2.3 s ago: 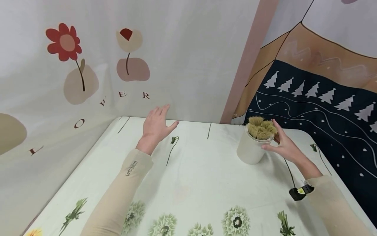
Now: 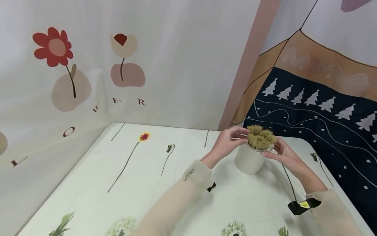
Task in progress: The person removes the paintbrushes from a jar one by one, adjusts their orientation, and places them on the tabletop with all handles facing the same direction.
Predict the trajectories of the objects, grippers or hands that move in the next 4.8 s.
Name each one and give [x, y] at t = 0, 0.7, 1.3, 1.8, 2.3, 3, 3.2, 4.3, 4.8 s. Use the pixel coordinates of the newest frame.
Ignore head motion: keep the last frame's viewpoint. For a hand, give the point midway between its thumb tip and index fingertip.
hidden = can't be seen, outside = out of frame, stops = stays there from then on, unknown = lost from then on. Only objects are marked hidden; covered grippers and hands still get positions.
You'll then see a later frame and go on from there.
wide orange-handled paintbrush: hidden hidden [254, 138] [254, 139] [256, 139] [252, 122] [247, 118] [182, 117] [160, 120]
left hand: [243, 137] [246, 137] [246, 131] [247, 126] [250, 122] [240, 103] [236, 98] [170, 97] [147, 100]

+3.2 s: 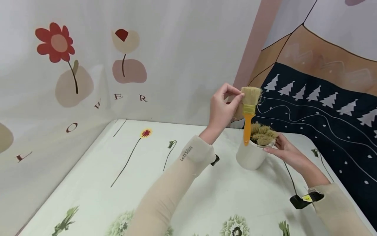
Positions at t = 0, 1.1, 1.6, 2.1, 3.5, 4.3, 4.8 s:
wide orange-handled paintbrush: [249, 113] [184, 114] [162, 118] [143, 124] [137, 144] stops
left hand: [237, 94] [172, 93] [149, 97] [131, 104] [129, 132] [138, 122] [162, 118]

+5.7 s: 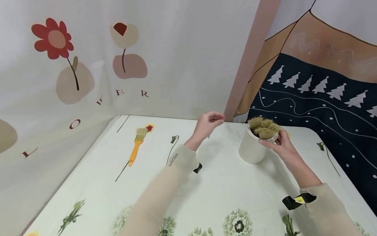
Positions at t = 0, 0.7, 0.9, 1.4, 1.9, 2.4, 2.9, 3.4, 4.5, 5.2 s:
medium orange-handled paintbrush: hidden hidden [256, 124] [257, 123] [246, 105] [207, 97] [172, 107] [152, 118] [151, 141] [153, 147]
left hand: [219, 119] [247, 123] [248, 124] [247, 113] [230, 91] [188, 82] [155, 91] [137, 102] [144, 126] [148, 133]

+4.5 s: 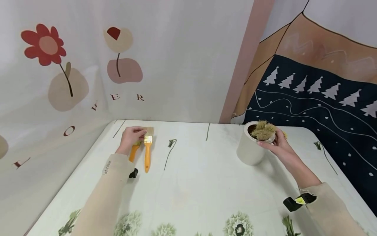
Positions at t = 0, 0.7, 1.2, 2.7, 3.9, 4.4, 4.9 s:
medium orange-handled paintbrush: [148, 146] [150, 152] stops
left hand: [140, 130] [145, 137] [147, 139] [155, 124] [206, 119] [229, 124] [246, 130]

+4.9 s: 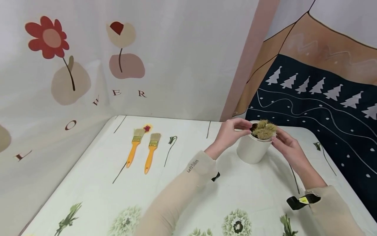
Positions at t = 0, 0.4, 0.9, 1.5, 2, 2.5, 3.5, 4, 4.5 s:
narrow orange-handled paintbrush: hidden hidden hidden [257, 127] [258, 127] [255, 128] [250, 119] [237, 109] [215, 113]
left hand: [247, 129] [251, 132] [250, 130] [250, 125] [253, 128] [249, 121] [243, 102] [226, 88] [206, 91]

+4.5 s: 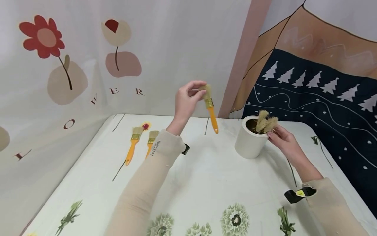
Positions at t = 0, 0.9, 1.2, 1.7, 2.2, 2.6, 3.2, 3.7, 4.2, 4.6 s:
narrow orange-handled paintbrush: [211, 109] [166, 120] [163, 125] [165, 132] [166, 139] [167, 141] stops
left hand: [202, 87] [164, 100] [161, 106] [161, 118] [164, 128] [166, 131] [165, 128] [166, 120] [174, 114] [187, 111]

